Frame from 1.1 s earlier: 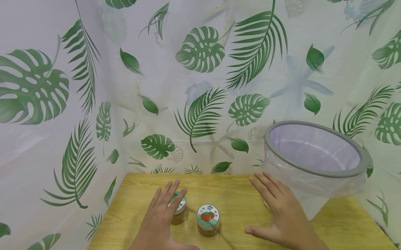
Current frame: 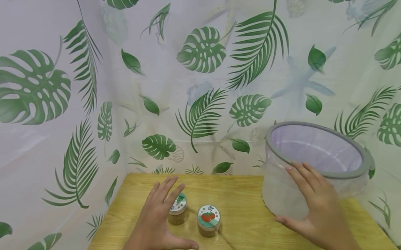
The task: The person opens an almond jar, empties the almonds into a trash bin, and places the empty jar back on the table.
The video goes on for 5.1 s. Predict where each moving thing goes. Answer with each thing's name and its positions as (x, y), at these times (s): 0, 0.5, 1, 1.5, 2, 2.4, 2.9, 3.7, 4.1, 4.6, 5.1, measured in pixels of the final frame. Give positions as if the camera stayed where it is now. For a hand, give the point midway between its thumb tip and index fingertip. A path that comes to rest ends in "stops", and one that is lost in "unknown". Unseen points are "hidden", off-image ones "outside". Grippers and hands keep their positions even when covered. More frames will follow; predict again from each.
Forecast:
left hand: (196, 205) (198, 205) (201, 206) (207, 205) (212, 205) (215, 206) (218, 207) (224, 208) (233, 207) (247, 195) (261, 184)
right hand: (279, 188) (291, 184) (306, 181) (308, 179) (308, 178) (311, 176) (314, 171) (322, 166) stops

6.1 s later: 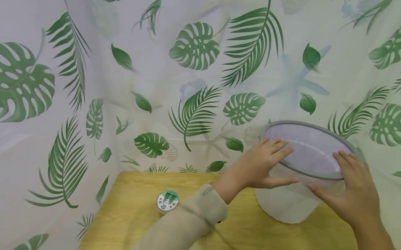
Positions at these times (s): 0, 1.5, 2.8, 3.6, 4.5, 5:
white trash bin with gray rim and purple liner: (304, 171) (304, 171) (281, 177) (279, 184) (277, 192) (281, 191)
left hand: (293, 162) (292, 156) (274, 166) (279, 181) (280, 197) (286, 198)
right hand: (317, 166) (319, 165) (302, 171) (305, 181) (303, 191) (304, 192)

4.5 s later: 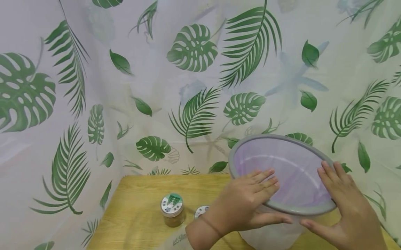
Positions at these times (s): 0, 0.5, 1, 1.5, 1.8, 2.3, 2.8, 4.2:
left hand: (284, 197) (289, 197) (280, 192) (253, 179) (245, 177) (233, 179) (226, 185) (211, 190)
right hand: (306, 189) (308, 190) (312, 187) (295, 190) (287, 192) (270, 208) (247, 225) (217, 216)

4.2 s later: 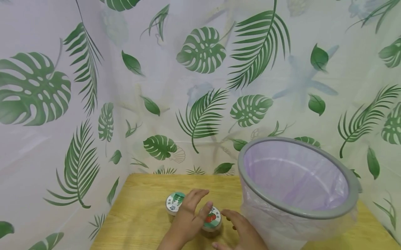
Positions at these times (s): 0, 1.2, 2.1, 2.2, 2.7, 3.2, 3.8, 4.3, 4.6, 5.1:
left hand: (216, 190) (215, 196) (219, 203) (220, 205) (222, 210) (222, 211) (219, 210) (219, 209) (218, 208) (220, 199)
right hand: (221, 217) (221, 217) (220, 218) (219, 218) (217, 219) (216, 218) (215, 215) (216, 213) (215, 212) (215, 208)

